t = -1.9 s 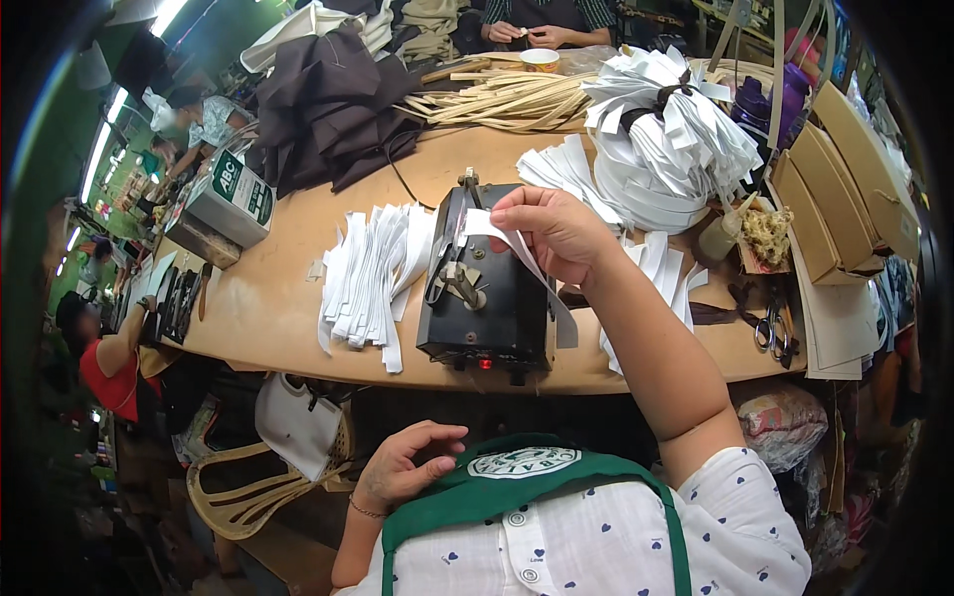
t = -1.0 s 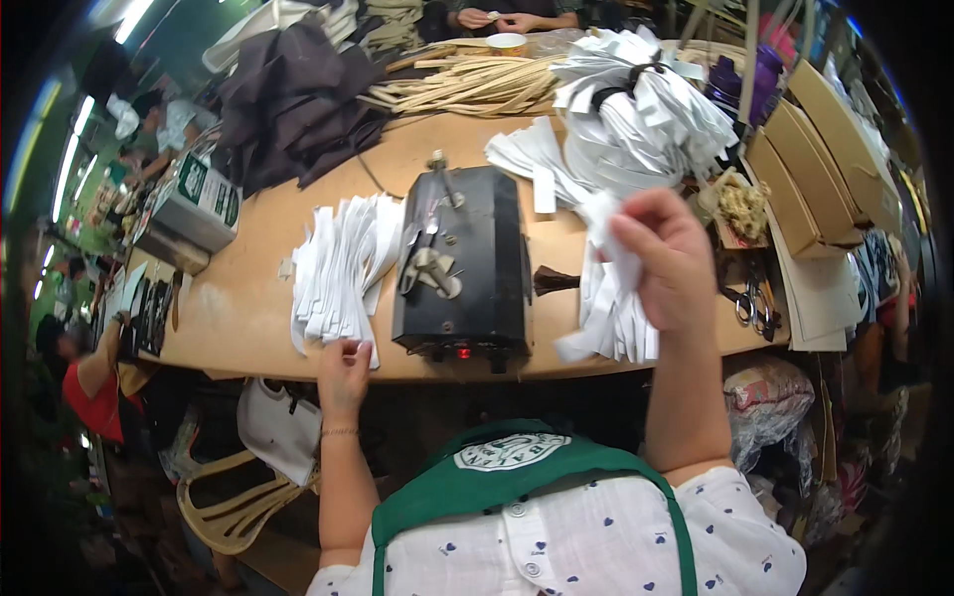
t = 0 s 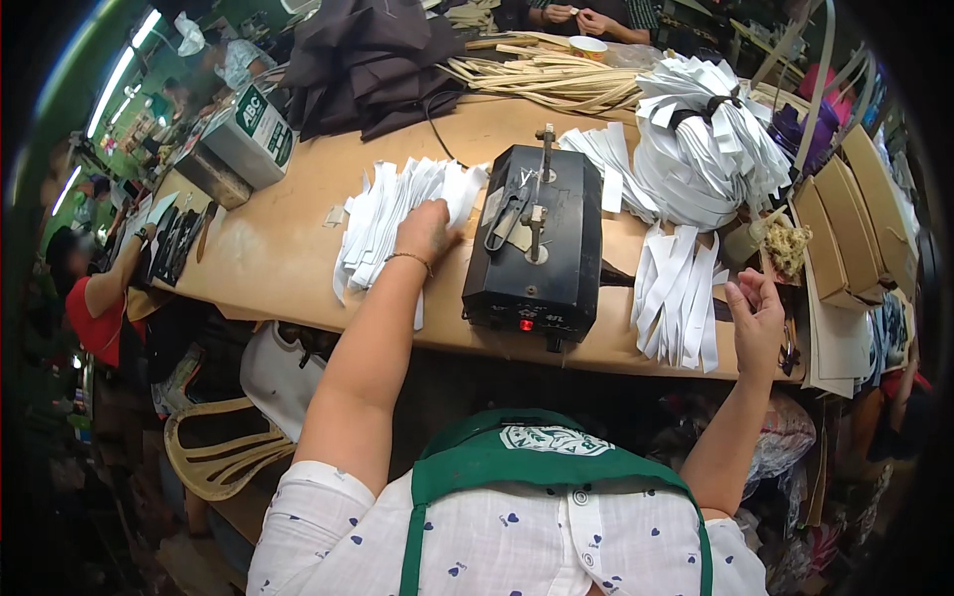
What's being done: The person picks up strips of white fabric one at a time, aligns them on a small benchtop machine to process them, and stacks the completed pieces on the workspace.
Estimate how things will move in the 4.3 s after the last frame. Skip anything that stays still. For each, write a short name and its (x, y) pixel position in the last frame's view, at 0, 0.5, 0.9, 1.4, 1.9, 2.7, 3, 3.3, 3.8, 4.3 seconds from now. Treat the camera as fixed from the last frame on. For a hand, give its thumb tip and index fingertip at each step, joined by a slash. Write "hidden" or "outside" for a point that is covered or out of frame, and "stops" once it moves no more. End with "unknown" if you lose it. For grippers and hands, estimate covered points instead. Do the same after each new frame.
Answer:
white fabric strip: (452, 201) (391, 201) (527, 369) (560, 363) (572, 335) (593, 205) (587, 201) (588, 202) (675, 337) (699, 305)
left hand: (456, 233)/(442, 219) (394, 194)/(399, 203) (478, 420)/(488, 407) (539, 370)/(535, 372) (550, 351)/(542, 324) (470, 382)/(468, 340) (469, 383)/(468, 341) (466, 387)/(482, 352) (647, 308)/(682, 332) (696, 328)/(706, 345)
right hand: (730, 286)/(740, 279) (702, 311)/(710, 302) (551, 405)/(497, 365) (572, 358)/(561, 307) (583, 334)/(586, 322) (569, 165)/(571, 165) (560, 164)/(562, 164) (558, 162)/(562, 164) (703, 336)/(701, 321) (718, 293)/(691, 302)

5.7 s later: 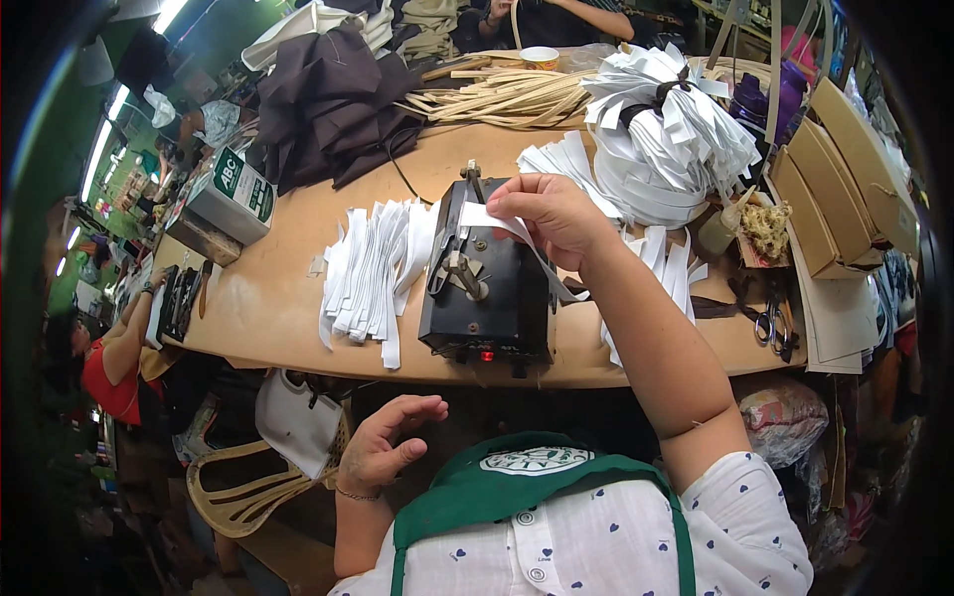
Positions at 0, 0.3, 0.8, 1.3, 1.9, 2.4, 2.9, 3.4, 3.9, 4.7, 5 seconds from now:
white fabric strip: (525, 238) (592, 254) hidden hidden hidden hidden hidden hidden hidden hidden hidden
white fabric strip: hidden hidden (424, 242) (335, 253) (528, 389) (547, 404) (541, 244) (515, 237) (596, 349) (636, 325) (554, 264)
left hand: (426, 445)/(436, 401) (377, 336)/(381, 327) (428, 266)/(413, 266) (333, 247)/(348, 257) (491, 449)/(485, 403) (532, 409)/(524, 394) (434, 429)/(424, 388) (428, 424)/(419, 390) (565, 354)/(623, 389) (638, 396)/(636, 379) (506, 452)/(521, 428)
right hand: (493, 204)/(495, 202) (578, 208)/(581, 198) (702, 250)/(714, 243) (660, 319)/(660, 321) (540, 389)/(517, 334) (559, 398)/(560, 389) (507, 202)/(521, 202) (485, 204)/(498, 202) (592, 309)/(598, 300) (635, 285)/(626, 280) (533, 215)/(537, 211)

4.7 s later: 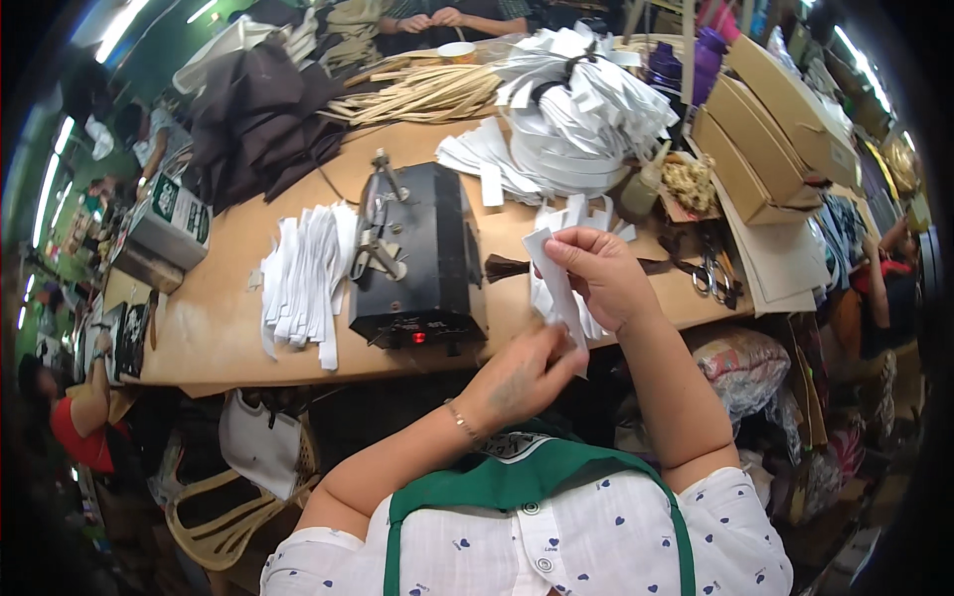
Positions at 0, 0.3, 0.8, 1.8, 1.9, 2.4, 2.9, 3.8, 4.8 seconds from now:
white fabric strip: (558, 286) (465, 238) (439, 226) (594, 258) (586, 245) (460, 217) (472, 209) hidden hidden
white fabric strip: hidden hidden hidden (350, 252) (345, 251) (249, 283) (227, 317) (507, 287) (438, 222)
left hand: (574, 356)/(570, 341) (450, 431)/(464, 407) (386, 418)/(406, 395) (355, 260)/(344, 261) (348, 256)/(341, 259) (241, 277)/(243, 271) (219, 314)/(215, 297) (509, 338)/(506, 327) (410, 425)/(430, 396)
right hand: (549, 246)/(541, 244) (439, 193)/(443, 191) (395, 191)/(402, 190) (580, 220)/(588, 209) (570, 212)/(577, 203) (423, 189)/(428, 185) (442, 180)/(446, 173) (522, 269)/(512, 248) (408, 187)/(411, 188)

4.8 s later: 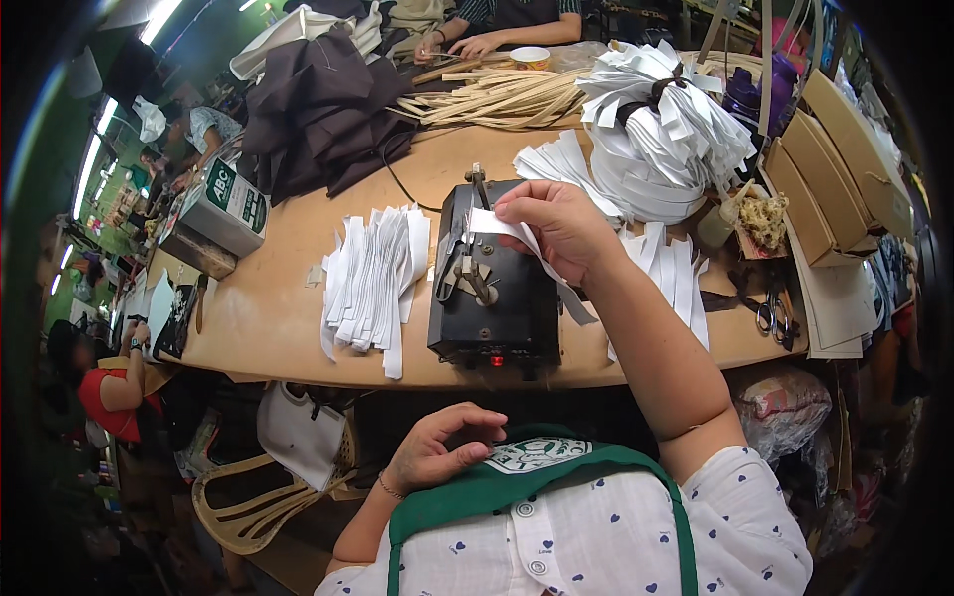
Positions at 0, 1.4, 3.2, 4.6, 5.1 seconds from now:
white fabric strip: hidden hidden (289, 317) (536, 240) (554, 235)
left hand: (485, 451)/(505, 420) (460, 452)/(476, 424) (297, 314)/(314, 309) (422, 420)/(430, 393) (473, 429)/(509, 415)
right hand: (504, 206)/(506, 207) (505, 211)/(511, 209) (648, 340)/(644, 322) (495, 205)/(502, 200) (518, 202)/(523, 202)

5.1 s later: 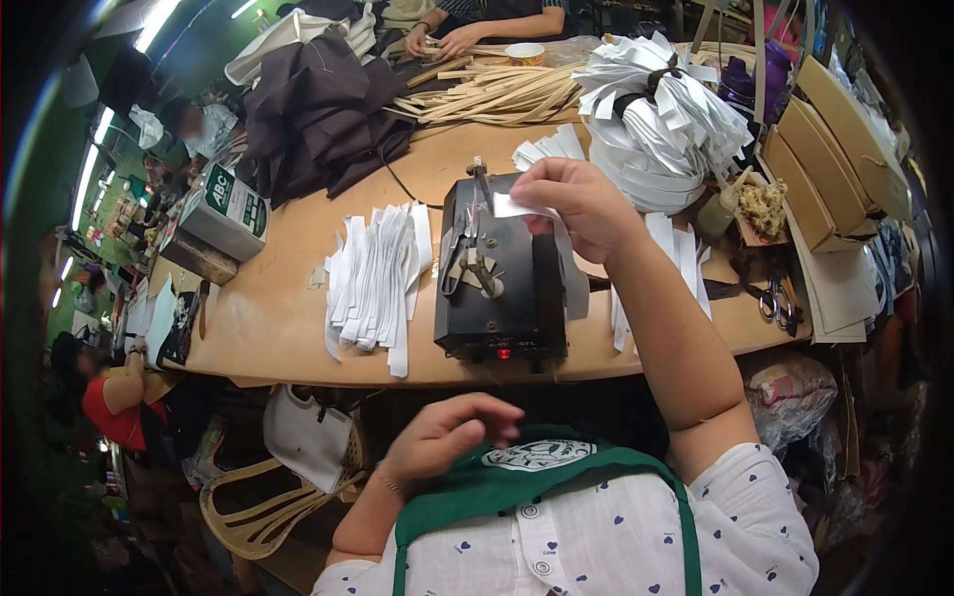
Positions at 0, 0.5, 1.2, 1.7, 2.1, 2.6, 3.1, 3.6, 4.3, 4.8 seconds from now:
white fabric strip: (555, 226) (686, 354) (582, 237) (535, 235) (546, 241) (693, 273) hidden hidden hidden hidden
white fabric strip: hidden hidden hidden hidden hidden (422, 247) (365, 231) (531, 307) (542, 231) (539, 235)
left hand: (481, 422)/(517, 408) (655, 309)/(676, 315) (545, 459)/(560, 426) (395, 433)/(422, 398) (385, 374)/(403, 357) (430, 256)/(416, 249) (383, 224)/(375, 230) (530, 382)/(536, 352) (449, 425)/(443, 372) (458, 428)/(470, 384)
right hand: (518, 195)/(523, 195) (720, 337)/(709, 332) (572, 206)/(570, 202) (504, 201)/(505, 201) (523, 208)/(525, 203) (705, 221)/(709, 218) (705, 253)/(708, 247) (537, 336)/(521, 328) (518, 197)/(520, 194) (505, 197)/(508, 195)

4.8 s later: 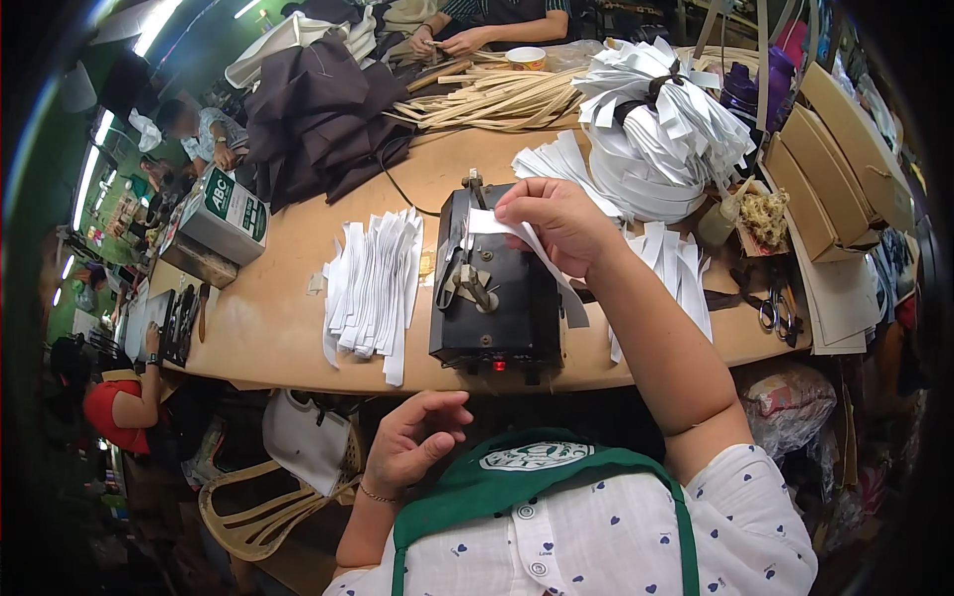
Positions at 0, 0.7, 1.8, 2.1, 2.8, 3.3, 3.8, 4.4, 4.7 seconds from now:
white fabric strip: (537, 247) (635, 303) (532, 250) (577, 257) hidden hidden hidden hidden hidden
white fabric strip: hidden hidden hidden hidden (407, 248) (360, 254) (419, 415) (551, 263) (537, 252)
left hand: (452, 440)/(466, 396) (643, 316)/(657, 322) (413, 412)/(431, 391) (384, 326)/(386, 323) (425, 267)/(412, 264) (370, 243)/(376, 257) (395, 396)/(397, 384) (458, 438)/(459, 393) (463, 434)/(464, 396)
right hand: (503, 209)/(506, 206) (677, 296)/(675, 289) (499, 219)/(502, 217) (573, 226)/(571, 217) (706, 265)/(713, 259) (695, 291)/(701, 280) (430, 433)/(433, 400) (534, 231)/(534, 228) (504, 219)/(511, 218)

